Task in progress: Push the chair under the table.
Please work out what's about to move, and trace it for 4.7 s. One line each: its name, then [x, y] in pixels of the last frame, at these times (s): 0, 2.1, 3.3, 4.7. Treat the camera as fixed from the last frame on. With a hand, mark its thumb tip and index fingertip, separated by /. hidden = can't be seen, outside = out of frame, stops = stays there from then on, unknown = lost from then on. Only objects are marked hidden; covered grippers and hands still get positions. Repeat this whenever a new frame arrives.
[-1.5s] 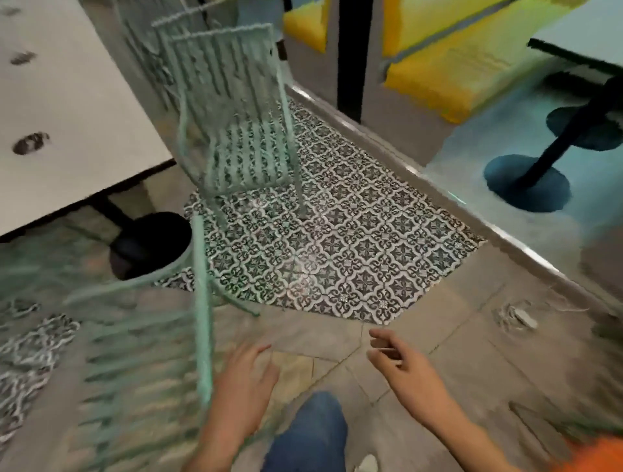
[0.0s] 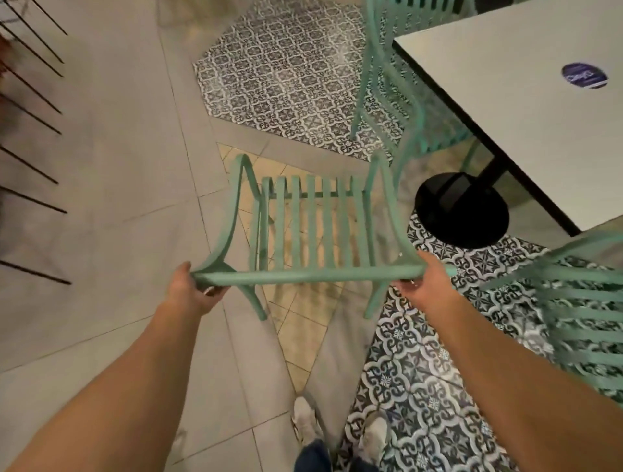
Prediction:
mint green slatted armchair: [311, 238] [310, 208] [373, 219] [393, 228]
left hand: [195, 259]/[209, 270] [233, 125]/[235, 129] [292, 122]/[294, 132] [317, 124]/[317, 126]
right hand: [413, 250]/[405, 259] [274, 248]/[277, 247] [360, 261]/[356, 267] [393, 261]/[389, 269]

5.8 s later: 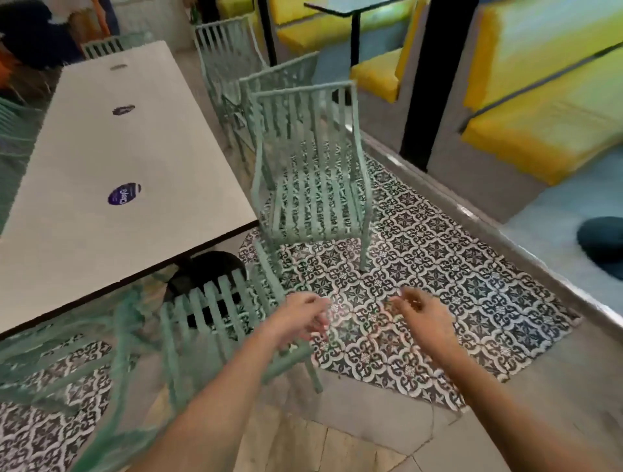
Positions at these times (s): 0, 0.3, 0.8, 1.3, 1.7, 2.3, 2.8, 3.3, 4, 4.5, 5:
mint green slatted armchair: [311, 185] [311, 185] [311, 185] [311, 185] [311, 185] [307, 168] [311, 165] [313, 158] [311, 138] [313, 130] [313, 119]
left hand: [330, 301]/[330, 311] [380, 256]/[376, 258] [395, 153]/[391, 152] [396, 98]/[389, 103] [369, 68]/[362, 74] [328, 71]/[320, 79] [311, 78]/[308, 92] [314, 91]/[318, 101] [329, 93]/[330, 99] [340, 103]/[339, 110] [344, 108]/[340, 114]
right hand: [392, 296]/[397, 287] [417, 251]/[425, 234] [455, 161]/[460, 150] [441, 92]/[438, 85] [404, 58]/[398, 53] [346, 49]/[334, 45] [308, 67]/[300, 69] [297, 86]/[291, 102] [309, 81]/[297, 92] [326, 84]/[315, 90] [333, 84]/[322, 94]

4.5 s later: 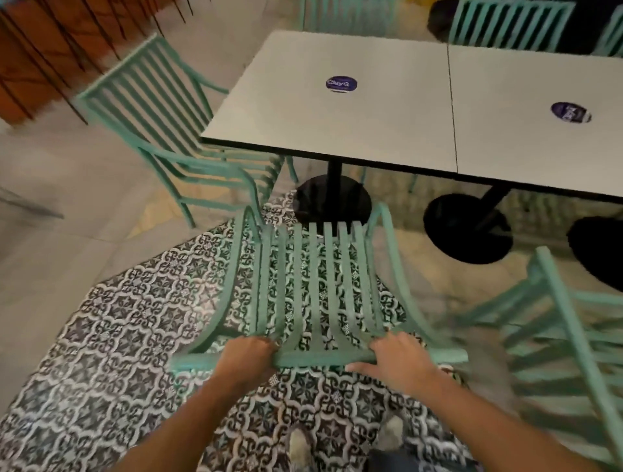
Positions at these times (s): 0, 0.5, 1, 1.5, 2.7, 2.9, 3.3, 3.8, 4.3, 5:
mint green slatted armchair: [313, 302] [311, 298] [284, 294] [292, 293] [291, 276] [297, 263] [301, 235] [300, 214] [309, 198] [306, 191]
left hand: [280, 351]/[279, 345] [260, 346]/[265, 333] [189, 292]/[180, 282] [200, 312]/[211, 325] [194, 287]/[198, 291] [201, 274]/[205, 278] [204, 234]/[210, 249] [213, 206]/[218, 224] [220, 193]/[224, 209] [221, 187]/[223, 198]
right hand: [347, 367]/[382, 358] [318, 363]/[352, 358] [391, 337]/[429, 318] [411, 353]/[409, 351] [387, 342]/[385, 345] [389, 321]/[387, 324] [390, 283]/[385, 286] [395, 251]/[388, 257] [390, 233]/[388, 238] [387, 222]/[386, 226]

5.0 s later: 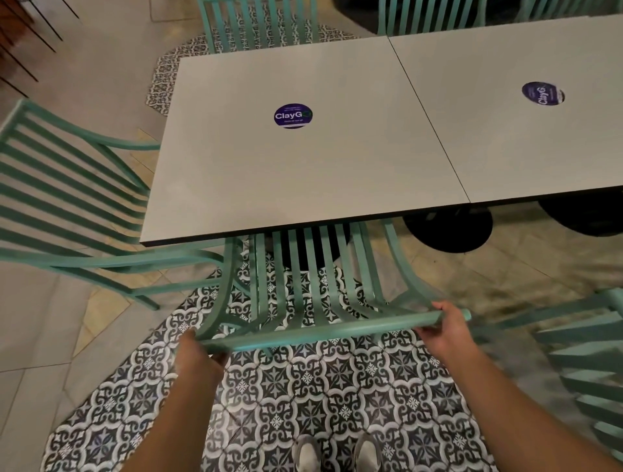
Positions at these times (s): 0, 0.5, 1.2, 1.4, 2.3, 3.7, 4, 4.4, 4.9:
mint green slatted armchair: [311, 287] [313, 289] [309, 288] [388, 281] stops
mint green slatted armchair: [589, 360] [589, 360] [589, 360] [589, 360] [589, 360] [614, 368] [604, 345] [584, 324] [566, 315]
left hand: [199, 323]/[205, 332] [201, 325]/[208, 335] [204, 324]/[214, 337] [246, 324]/[264, 341] outside/[617, 344] outside outside outside unknown
right hand: [427, 302]/[425, 303] [428, 302]/[428, 305] [430, 299]/[426, 306] [469, 319]/[455, 325] outside outside outside outside unknown

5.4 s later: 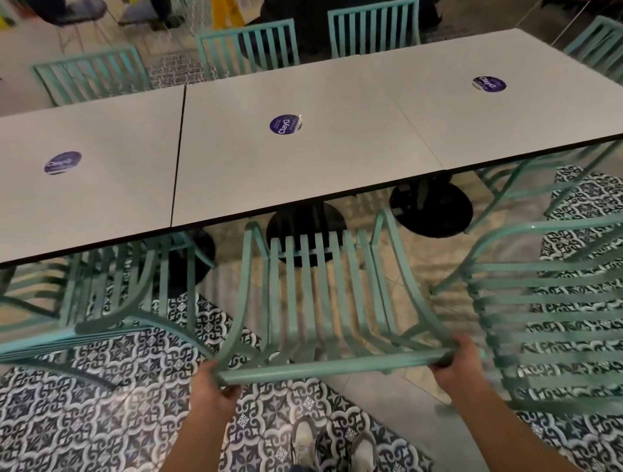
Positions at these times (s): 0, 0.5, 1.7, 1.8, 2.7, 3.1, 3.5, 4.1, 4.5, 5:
mint green slatted armchair: [319, 309] [321, 292] [314, 258] [315, 257] [323, 254] [320, 251] [319, 251] [571, 232] stops
left hand: [221, 360]/[225, 362] [229, 335]/[231, 339] [232, 280]/[237, 283] [235, 279]/[239, 287] [242, 284]/[245, 289] [239, 283]/[241, 290] [244, 279]/[251, 290] [411, 264]/[406, 283] [612, 318]/[591, 340] outside
right hand: [447, 333]/[440, 330] [450, 291]/[440, 300] [420, 238]/[415, 245] [423, 238]/[416, 240] [425, 237]/[422, 242] [422, 241]/[419, 243] [445, 238]/[436, 249] [595, 344]/[562, 348] outside outside

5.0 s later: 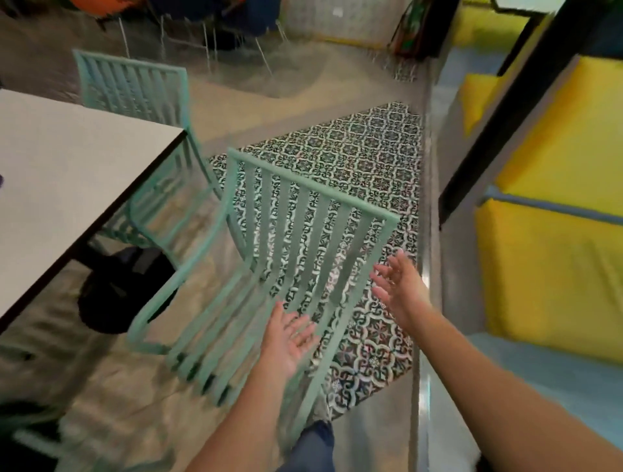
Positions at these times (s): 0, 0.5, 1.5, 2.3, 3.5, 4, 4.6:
mint green slatted armchair: [268, 297] [280, 283] [278, 283] [284, 288] [269, 293] [256, 311] [245, 324]
left hand: [284, 298]/[302, 313] [269, 222]/[278, 235] [321, 185]/[319, 207] [330, 182]/[333, 207] [337, 249]/[332, 273] [300, 318]/[302, 339] [254, 368]/[257, 380]
right hand: [396, 253]/[385, 258] [300, 176]/[295, 167] [306, 175]/[274, 195] [301, 170]/[278, 177] [341, 204]/[323, 201] [333, 238]/[318, 224] [325, 277]/[309, 265]

